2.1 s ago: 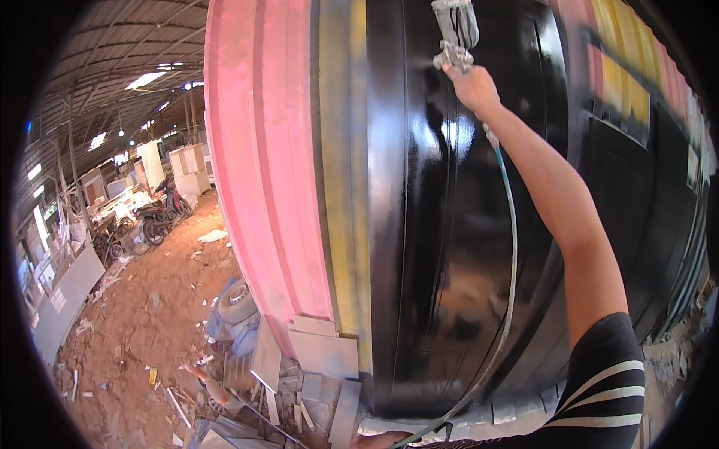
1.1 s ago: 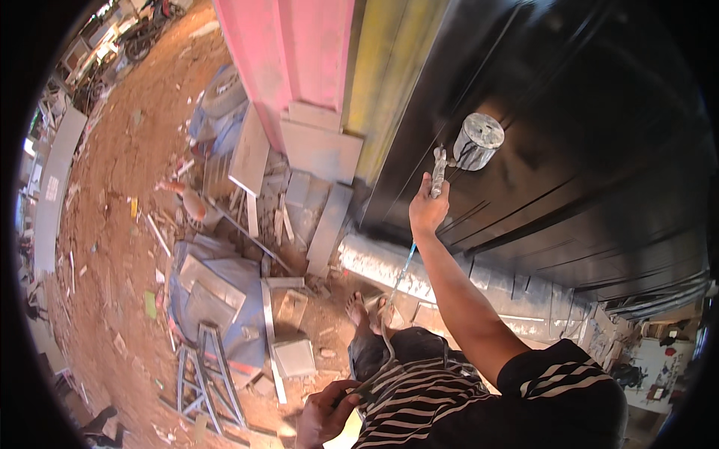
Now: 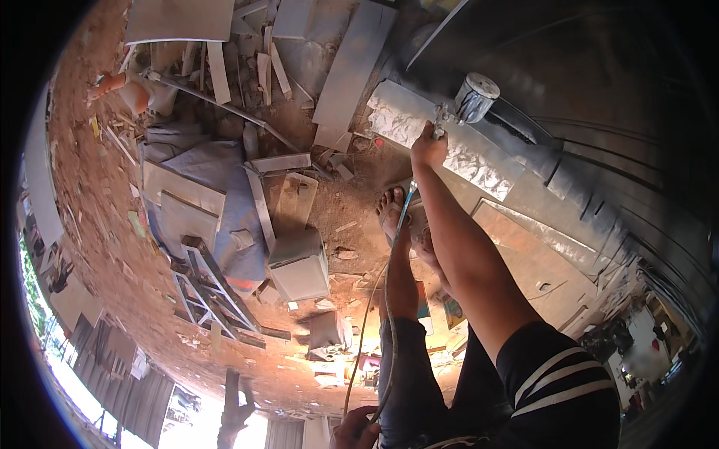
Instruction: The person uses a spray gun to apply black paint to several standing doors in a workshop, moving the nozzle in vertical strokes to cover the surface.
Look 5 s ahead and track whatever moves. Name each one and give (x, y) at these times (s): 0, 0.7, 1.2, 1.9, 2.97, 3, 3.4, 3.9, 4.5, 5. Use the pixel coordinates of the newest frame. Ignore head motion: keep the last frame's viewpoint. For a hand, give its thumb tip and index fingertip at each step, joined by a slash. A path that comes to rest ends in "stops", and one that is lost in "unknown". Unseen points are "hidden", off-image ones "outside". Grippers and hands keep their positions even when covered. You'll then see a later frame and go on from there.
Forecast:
metal spray gun with paint cup: (461, 109) (649, 121) hidden hidden hidden hidden hidden hidden (699, 136) (527, 101)
blue-green air hose: (389, 303) (459, 420) hidden hidden hidden hidden hidden hidden outside (458, 342)
left hand: (379, 421)/(374, 405) outside unknown
right hand: (429, 121)/(434, 131) (601, 141)/(589, 147) unknown

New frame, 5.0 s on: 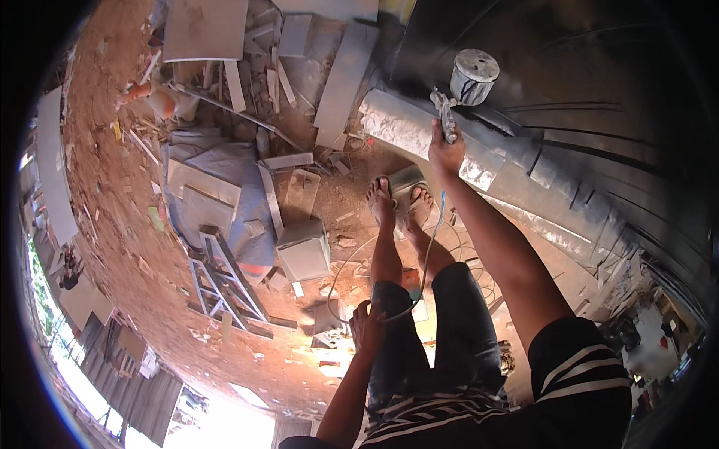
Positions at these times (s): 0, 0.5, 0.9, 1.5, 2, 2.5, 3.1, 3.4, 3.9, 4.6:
metal spray gun with paint cup: (461, 94) (431, 106) (432, 98) (582, 2) hidden hidden hidden hidden hidden hidden
blue-green air hose: (420, 292) (417, 265) (415, 264) (434, 320) outside hidden hidden hidden hidden hidden
left hand: (385, 316)/(378, 302) (388, 297)/(388, 289) (387, 293)/(387, 285) (353, 315)/(349, 308) (354, 388)/(345, 369) outside unknown
right hand: (435, 119)/(440, 127) (412, 124)/(418, 130) (409, 118)/(414, 124) (529, 47)/(527, 74) unknown

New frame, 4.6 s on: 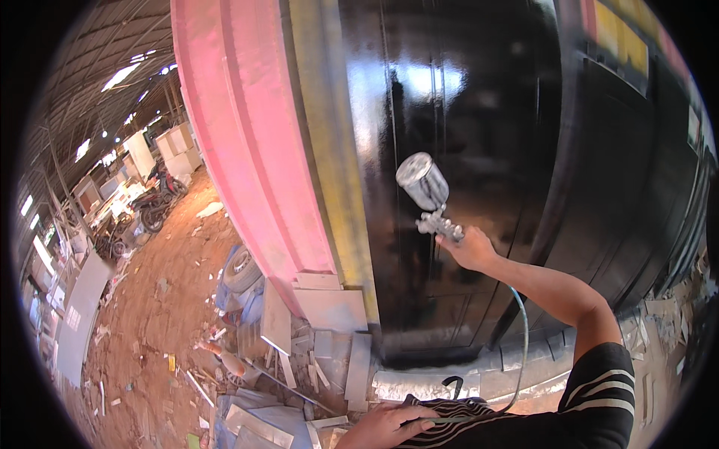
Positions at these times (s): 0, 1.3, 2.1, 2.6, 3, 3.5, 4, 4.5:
metal spray gun with paint cup: (430, 202) outside (547, 225) (508, 310) (501, 336) (512, 338) (463, 357) (463, 353)
blue-green air hose: (521, 370) (554, 275) (491, 360) (454, 396) (452, 416) (442, 388) (393, 425) (387, 422)
left hand: (428, 426)/(430, 417) (438, 406)/(443, 395) (392, 394)/(391, 390) (368, 400)/(368, 396) (384, 389)/(386, 386) (395, 388)/(400, 385) (354, 417)/(359, 415) (345, 415)/(349, 413)
right hand: (440, 236)/(448, 233) outside/(564, 6) (532, 245)/(538, 253) (494, 325)/(497, 330) (489, 348)/(491, 354) (485, 345)/(487, 344) (447, 365)/(450, 371) (446, 361)/(451, 366)

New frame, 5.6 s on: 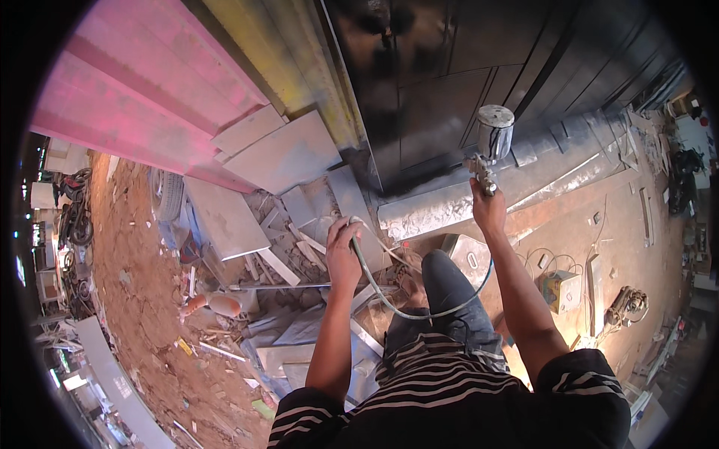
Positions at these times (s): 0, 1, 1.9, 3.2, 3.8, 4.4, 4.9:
metal spray gun with paint cup: (489, 149) hidden hidden hidden (468, 129) outside hidden
blue-green air hose: (433, 315) (491, 187) hidden (383, 288) (370, 311) (339, 318) hidden
left hand: (358, 232)/(358, 223) (361, 189)/(364, 179) (348, 94)/(349, 87) (294, 195)/(314, 183) (303, 244)/(322, 232) (311, 256)/(330, 246) (296, 212)/(312, 196)

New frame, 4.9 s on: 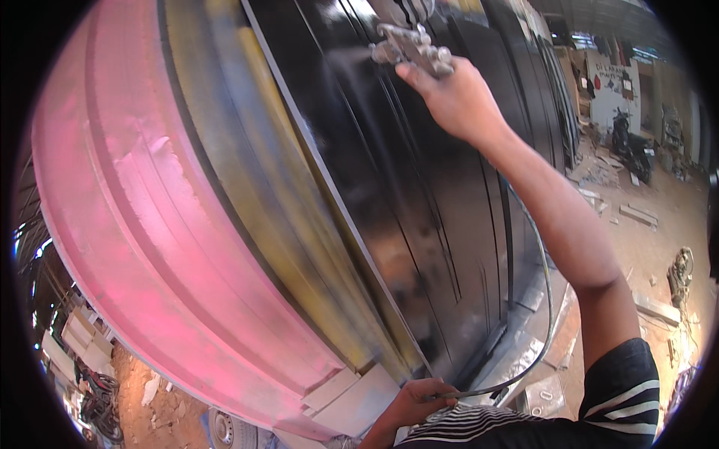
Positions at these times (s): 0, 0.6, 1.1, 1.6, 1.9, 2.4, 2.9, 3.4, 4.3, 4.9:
metal spray gun with paint cup: (410, 39) hidden hidden (472, 282) (477, 349) (487, 374) (519, 309) (520, 303) (527, 266) (533, 154)
blue-green air hose: (547, 337) (512, 211) (504, 256) (499, 412) (496, 435) outside (520, 419) (515, 404) (524, 377) (532, 312)
left hand: (454, 400)/(458, 391) (438, 378)/(439, 369) (423, 389)/(426, 378) (451, 427)/(455, 417) (458, 424)/(460, 421) (465, 438)/(463, 440) (481, 423)/(480, 424) (479, 424)/(478, 423) (474, 424)/(476, 423) (479, 407)/(483, 401)
right hand: (405, 71)/(420, 74) outside outside (464, 319)/(469, 318) (471, 371)/(477, 375) (480, 389)/(486, 394) (510, 331)/(516, 335) (510, 324)/(516, 326) (519, 284)/(525, 287) (518, 163)/(524, 165)

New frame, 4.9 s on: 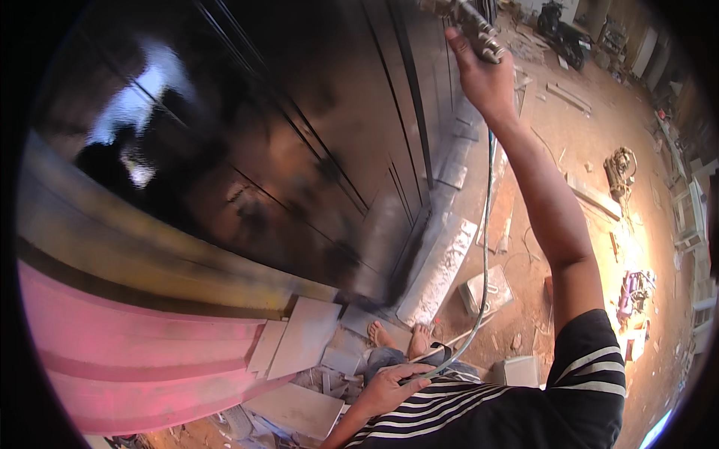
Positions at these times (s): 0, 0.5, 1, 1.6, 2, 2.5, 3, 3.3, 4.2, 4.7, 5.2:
metal spray gun with paint cup: (474, 22) (508, 23) outside hidden (520, 106) hidden (406, 227) (417, 284) (551, 353) (560, 366) (619, 299)
blue-green air hose: (484, 292) (523, 326) (562, 361) (580, 370) (574, 399) (507, 423) (468, 397) (472, 414) (466, 415) (517, 406) (589, 349)
left hand: (427, 382)/(430, 368) (422, 384)/(429, 371) (426, 397)/(432, 386) (430, 399)/(441, 380) (442, 416)/(453, 401) (444, 421)/(454, 407) (439, 428)/(449, 417) (440, 421)/(450, 411) (467, 398)/(475, 391) (525, 387)/(532, 385) (595, 335)/(597, 331)
right hand: (446, 34)/(453, 37) (490, 79)/(491, 82) (531, 52)/(525, 42) unknown

